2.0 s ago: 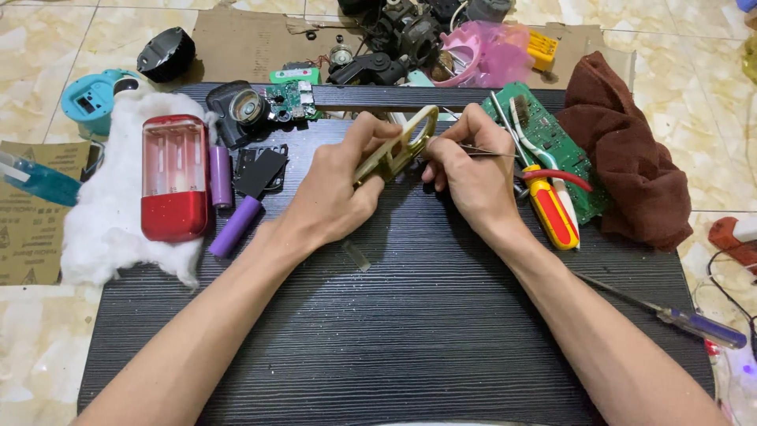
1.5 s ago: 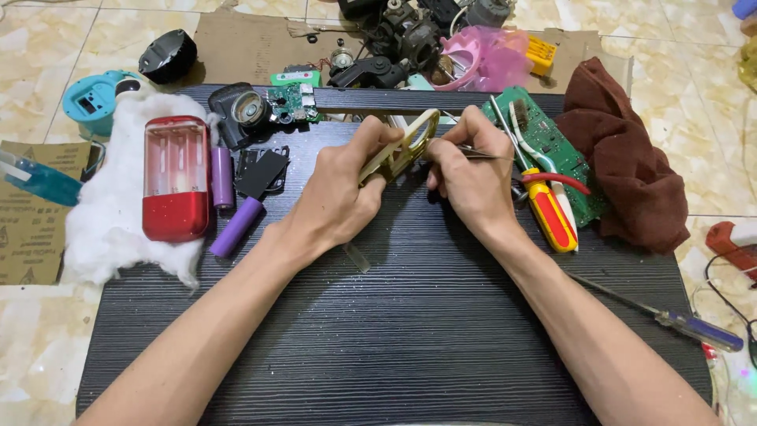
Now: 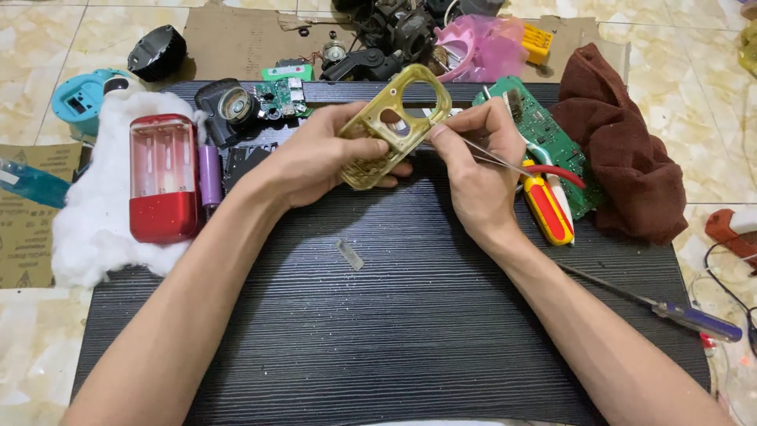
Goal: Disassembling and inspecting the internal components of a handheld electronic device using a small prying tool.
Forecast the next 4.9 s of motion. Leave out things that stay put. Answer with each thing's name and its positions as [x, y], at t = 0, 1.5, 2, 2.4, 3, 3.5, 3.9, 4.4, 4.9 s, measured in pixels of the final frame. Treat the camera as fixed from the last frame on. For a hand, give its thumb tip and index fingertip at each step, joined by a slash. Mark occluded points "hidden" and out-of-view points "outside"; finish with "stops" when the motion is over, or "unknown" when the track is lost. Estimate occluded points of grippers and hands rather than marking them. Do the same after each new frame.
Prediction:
yellowish plastic device casing with keypad: [396, 127] [382, 114] [377, 116] [376, 116] [372, 113] [382, 111] [385, 109] [388, 110] [390, 113]
thin metal tweezers: [483, 153] [468, 145] [463, 149] [463, 149] [463, 159] [458, 157] [450, 149] [451, 148] [446, 157]
left hand: [382, 151]/[399, 118] [355, 91]/[364, 49] [348, 79]/[383, 61] [348, 81]/[383, 65] [344, 83]/[378, 64] [366, 67]/[418, 98] [368, 71]/[414, 86] [374, 74]/[413, 91] [378, 79]/[415, 92]
right hand: [434, 126]/[448, 128] [422, 133]/[438, 132] [414, 143]/[427, 144] [412, 145]/[424, 147] [409, 148]/[423, 147] [403, 157]/[420, 153] [403, 147]/[420, 149] [405, 143]/[424, 151] [399, 159]/[415, 165]

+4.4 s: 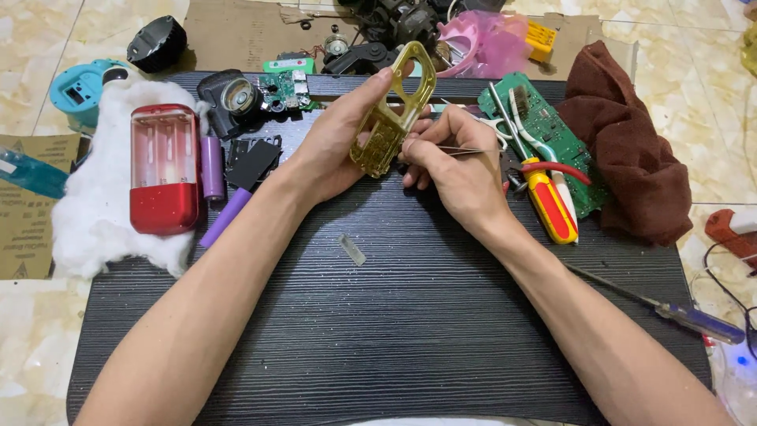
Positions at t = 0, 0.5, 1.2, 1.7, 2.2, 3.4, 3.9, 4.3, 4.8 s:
yellowish plastic device casing with keypad: [393, 111] [395, 114] [359, 82] [397, 121] [314, 49] [296, 48] [293, 71] [289, 70] [340, 87]
thin metal tweezers: [455, 150] [451, 159] [476, 150] [489, 150] [447, 89] [427, 144] [431, 153] [435, 161] [441, 171]
left hand: [380, 75]/[418, 92] [384, 80]/[420, 93] [365, 69]/[366, 54] [407, 138]/[397, 100] [334, 64]/[325, 33] [305, 56]/[317, 35] [280, 28]/[302, 15] [269, 35]/[288, 11] [312, 59]/[355, 44]
right hand: [410, 145]/[428, 153] [403, 160]/[419, 167] [429, 136]/[444, 134] [443, 131]/[461, 132] [411, 54]/[380, 65] [400, 142]/[396, 116] [336, 247]/[298, 258] [361, 168]/[342, 167] [399, 141]/[378, 140]

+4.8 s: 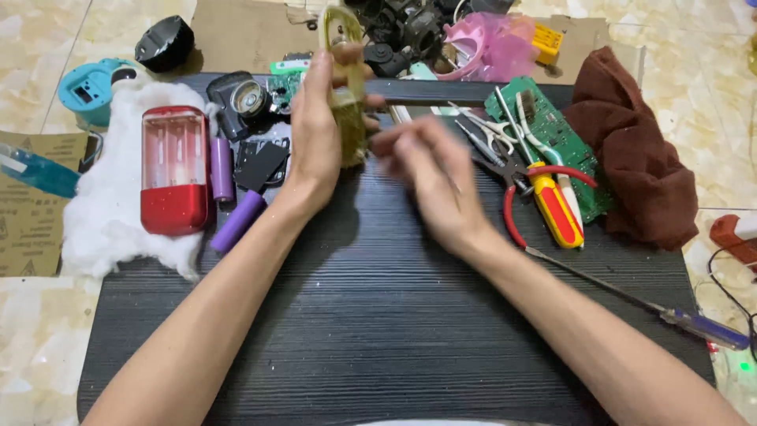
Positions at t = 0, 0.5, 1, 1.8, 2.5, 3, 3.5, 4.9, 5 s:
yellowish plastic device casing with keypad: [345, 89] [384, 123] [393, 142] [389, 137] [392, 136] [395, 140] [396, 145] [396, 150] [402, 140]
thin metal tweezers: [445, 173] [479, 162] [493, 160] [479, 155] [476, 158] [472, 161] [472, 163] [467, 154] [467, 155]
left hand: [317, 61]/[360, 47] [359, 83]/[399, 70] [398, 111]/[380, 72] [387, 98]/[370, 73] [371, 100]/[352, 91] [371, 100]/[361, 84] [363, 108]/[365, 92] [385, 81]/[379, 101] [390, 90]/[397, 97]
right hand: [404, 143]/[383, 142] [439, 138]/[434, 116] [452, 142]/[446, 123] [440, 141]/[441, 131] [432, 142]/[436, 130] [424, 144]/[433, 137] [421, 150]/[435, 146] [428, 134]/[432, 129] [434, 130]/[438, 124]

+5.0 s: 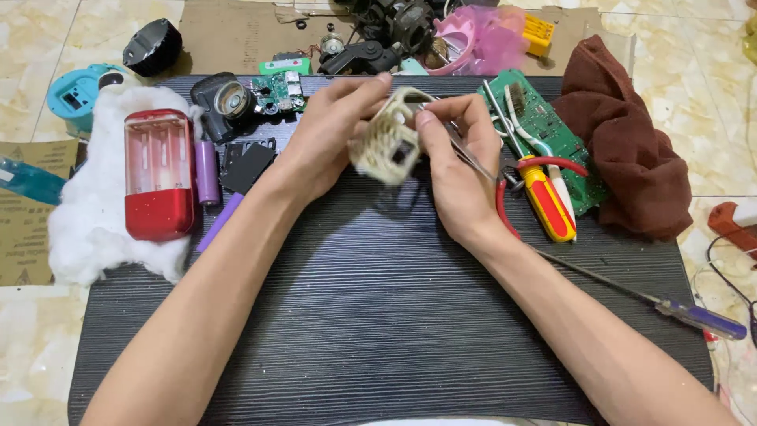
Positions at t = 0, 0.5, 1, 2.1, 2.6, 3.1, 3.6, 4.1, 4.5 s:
yellowish plastic device casing with keypad: [393, 133] [386, 99] [378, 97] [368, 108] [372, 103] stops
thin metal tweezers: [459, 146] [451, 152] [446, 147] [438, 135] [440, 137] [443, 138] [446, 145] [446, 145] [447, 152]
left hand: [379, 81]/[388, 89] [360, 68]/[348, 39] [298, 54]/[368, 31] [310, 57]/[403, 47] [307, 57]/[415, 52] [315, 63]/[412, 67] [324, 73]/[413, 74] [319, 73]/[410, 70] [321, 74]/[406, 82]
right hand: [425, 121]/[428, 115] [410, 131]/[413, 119] [400, 141]/[401, 130] [392, 127]/[403, 125] [389, 126]/[398, 128] [396, 128]/[405, 130] [399, 134]/[407, 137] [401, 131]/[407, 134] [397, 134]/[402, 141]

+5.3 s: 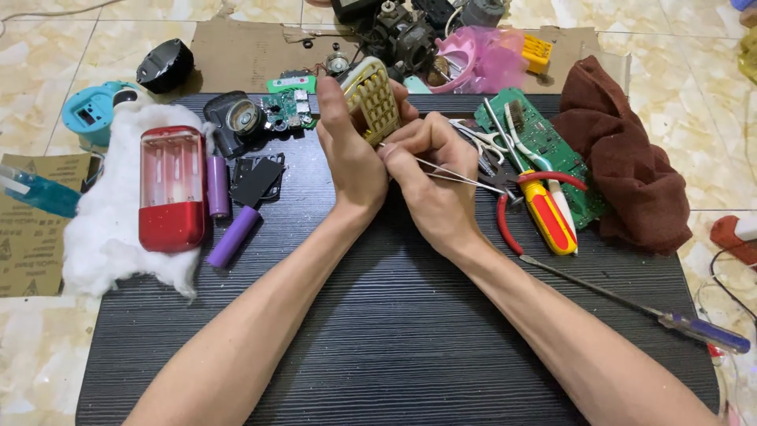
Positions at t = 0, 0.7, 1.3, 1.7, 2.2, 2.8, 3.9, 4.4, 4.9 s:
thin metal tweezers: [444, 173] [451, 172] [444, 163] [441, 167] [450, 155] [449, 161] [450, 161] [453, 158] [440, 166]
left hand: [322, 91]/[402, 98] [327, 81]/[406, 96] [299, 82]/[398, 86] [303, 87]/[395, 90] [305, 88]/[395, 91] [307, 88]/[398, 90] [309, 88]/[400, 90] [314, 85]/[401, 86] [320, 85]/[417, 88]

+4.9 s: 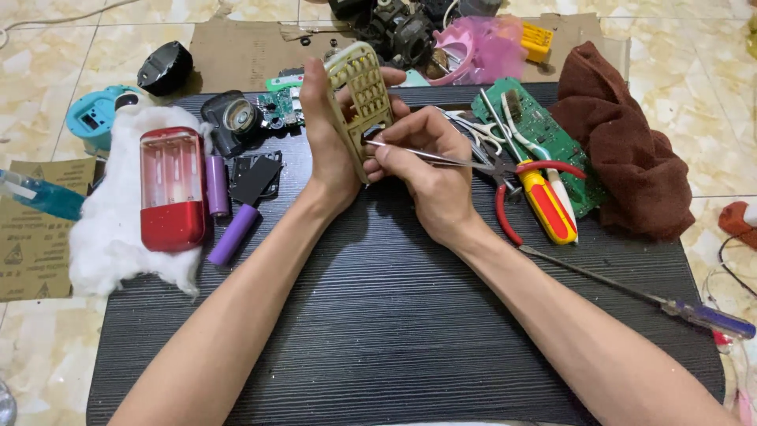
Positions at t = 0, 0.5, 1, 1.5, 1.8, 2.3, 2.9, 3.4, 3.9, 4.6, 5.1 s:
left hand: [304, 76]/[404, 78] [297, 82]/[392, 91] [294, 79]/[390, 92] [295, 78]/[390, 93] [292, 79]/[388, 94] [301, 79]/[388, 99] [292, 82]/[386, 97] [293, 83]/[387, 97] [299, 84]/[386, 102] stops
right hand: [384, 153]/[389, 142] [374, 143]/[393, 145] [375, 142]/[389, 150] [371, 143]/[383, 152] [373, 140]/[384, 150] [385, 139]/[396, 145] [371, 143]/[383, 151] [374, 144]/[386, 152] [381, 144]/[390, 147] [383, 143]/[391, 146] [377, 149]/[384, 154]

